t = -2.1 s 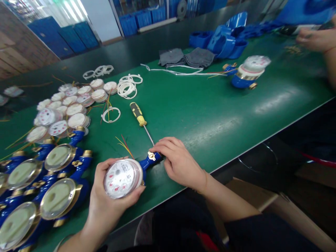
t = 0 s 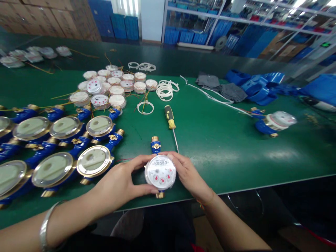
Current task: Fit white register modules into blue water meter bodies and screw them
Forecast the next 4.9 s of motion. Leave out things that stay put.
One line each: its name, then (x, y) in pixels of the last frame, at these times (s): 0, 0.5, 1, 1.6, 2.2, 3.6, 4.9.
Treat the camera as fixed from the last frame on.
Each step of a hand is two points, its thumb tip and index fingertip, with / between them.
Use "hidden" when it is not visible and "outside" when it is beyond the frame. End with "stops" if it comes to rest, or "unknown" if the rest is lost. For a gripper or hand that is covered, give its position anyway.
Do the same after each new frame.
blue water meter with white register: (160, 173) (159, 174) (160, 180) (158, 172) (159, 173) (161, 172) (162, 175)
yellow and black screwdriver: (172, 124) (172, 124) (172, 124) (172, 124) (172, 124) (171, 120) (196, 121)
left hand: (157, 189)/(155, 160) (162, 194)/(157, 157) (163, 198)/(161, 161) (144, 161)/(150, 150) (146, 162)/(154, 153) (164, 194)/(158, 157) (164, 197)/(159, 157)
right hand: (168, 155)/(159, 155) (165, 197)/(160, 159) (163, 202)/(160, 162) (171, 159)/(163, 153) (172, 161)/(164, 151) (168, 121)/(172, 111) (183, 115)/(189, 108)

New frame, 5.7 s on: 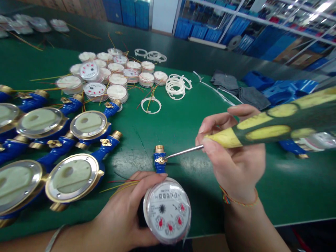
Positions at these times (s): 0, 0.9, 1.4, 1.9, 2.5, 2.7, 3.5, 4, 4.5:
yellow and black screwdriver: (231, 138) (224, 137) (222, 138) (249, 133) (232, 140) (231, 140) (237, 139) (227, 141) (290, 131)
right hand: (202, 139)/(227, 117) (205, 143)/(200, 141) (202, 148)/(197, 125) (231, 138)/(233, 113) (210, 148)/(214, 134) (209, 148)/(210, 137) (220, 144)/(218, 131) (206, 150)/(201, 130) (278, 126)/(291, 96)

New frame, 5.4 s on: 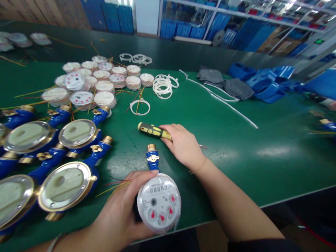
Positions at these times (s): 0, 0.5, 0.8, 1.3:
left hand: (161, 223)/(157, 174) (160, 223)/(155, 174) (159, 220)/(155, 175) (157, 215)/(154, 173)
right hand: (163, 138)/(160, 128) (160, 213)/(164, 157) (147, 231)/(165, 175) (148, 219)/(165, 175)

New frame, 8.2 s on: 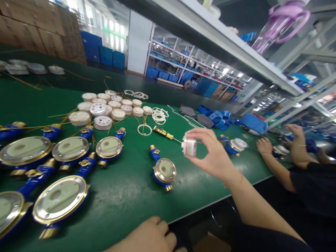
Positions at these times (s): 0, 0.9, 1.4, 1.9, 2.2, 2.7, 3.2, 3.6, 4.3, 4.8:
white register module with wires: (190, 146) (167, 169) (167, 169) (165, 170) (165, 170) (171, 166) stops
white plastic ring: (144, 130) (144, 130) (144, 130) (144, 130) (144, 130) (144, 130) (145, 130) (145, 131) (168, 165) (172, 167)
left hand: outside outside/(179, 250) outside/(178, 248) outside/(177, 246) (170, 250)/(177, 239) (181, 226)/(187, 215) (177, 226)/(183, 217) (173, 240)/(183, 224) (178, 210)/(187, 206) (174, 178)/(171, 155)
right hand: (189, 152)/(187, 137) (168, 181)/(155, 155) (159, 182)/(156, 161) (157, 181)/(153, 161) (157, 180)/(154, 159) (178, 152)/(177, 135) (152, 132)/(151, 129) (148, 133)/(148, 133) (174, 154)/(167, 150) (187, 158)/(182, 168)

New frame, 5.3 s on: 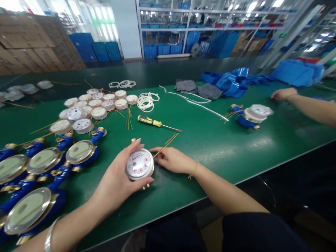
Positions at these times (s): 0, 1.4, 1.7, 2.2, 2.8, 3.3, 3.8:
white register module with wires: (140, 164) (137, 168) (138, 168) (138, 168) (138, 168) (138, 167) (139, 174)
white plastic ring: (140, 165) (138, 170) (139, 170) (139, 170) (139, 169) (139, 169) (140, 176)
left hand: (151, 174)/(141, 142) (149, 180)/(138, 152) (152, 178)/(139, 153) (152, 179)/(139, 154) (150, 183)/(140, 153) (145, 184)/(139, 153) (132, 198)/(129, 164)
right hand: (157, 160)/(148, 153) (177, 171)/(165, 160) (165, 196)/(169, 183) (160, 200)/(168, 190) (161, 200)/(168, 189) (163, 195)/(168, 181) (166, 158)/(165, 146)

